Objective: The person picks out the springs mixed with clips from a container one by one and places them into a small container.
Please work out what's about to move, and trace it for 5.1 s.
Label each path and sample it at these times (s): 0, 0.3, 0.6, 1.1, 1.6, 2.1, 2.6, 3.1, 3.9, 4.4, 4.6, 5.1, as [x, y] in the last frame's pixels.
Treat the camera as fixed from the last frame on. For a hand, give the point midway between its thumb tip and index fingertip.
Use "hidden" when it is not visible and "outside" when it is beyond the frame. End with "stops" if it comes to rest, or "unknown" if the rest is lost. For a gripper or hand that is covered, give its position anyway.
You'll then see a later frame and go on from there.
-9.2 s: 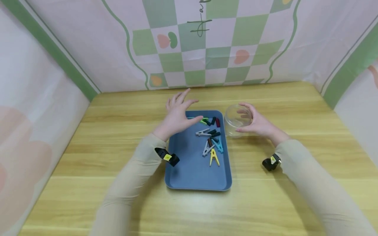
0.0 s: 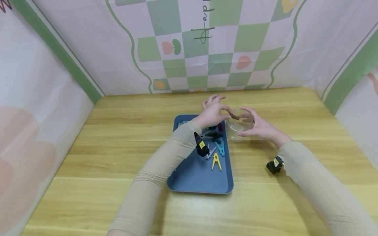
brown coil spring: hidden [234, 116] [234, 117] [231, 119] [228, 135] stops

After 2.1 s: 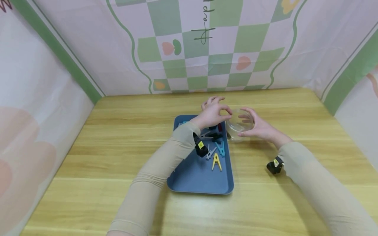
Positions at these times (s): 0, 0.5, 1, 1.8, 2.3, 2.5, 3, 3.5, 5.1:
left hand: [239, 116] [238, 114] [234, 110] [226, 118] [221, 121] [220, 122] [219, 126] [219, 127] unknown

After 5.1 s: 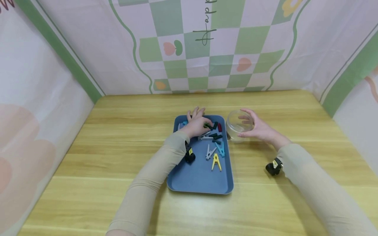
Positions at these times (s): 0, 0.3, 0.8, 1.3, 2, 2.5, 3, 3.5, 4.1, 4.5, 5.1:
dark green coil spring: hidden [209, 127] [210, 127] [210, 126] [209, 122] [207, 118] [208, 117] [215, 113] [222, 109] [229, 111] [240, 113]

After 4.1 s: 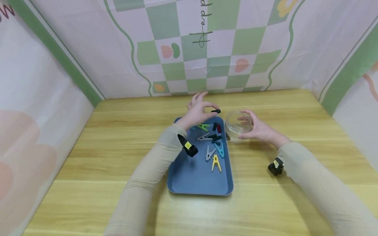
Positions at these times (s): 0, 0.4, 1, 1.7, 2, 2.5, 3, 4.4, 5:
dark green coil spring: [216, 111] [222, 114] [233, 115] [237, 120] [237, 122] [238, 129] stops
left hand: [226, 112] [232, 114] [244, 116] [245, 121] [244, 121] [243, 119] [240, 116] [223, 119] [222, 124]

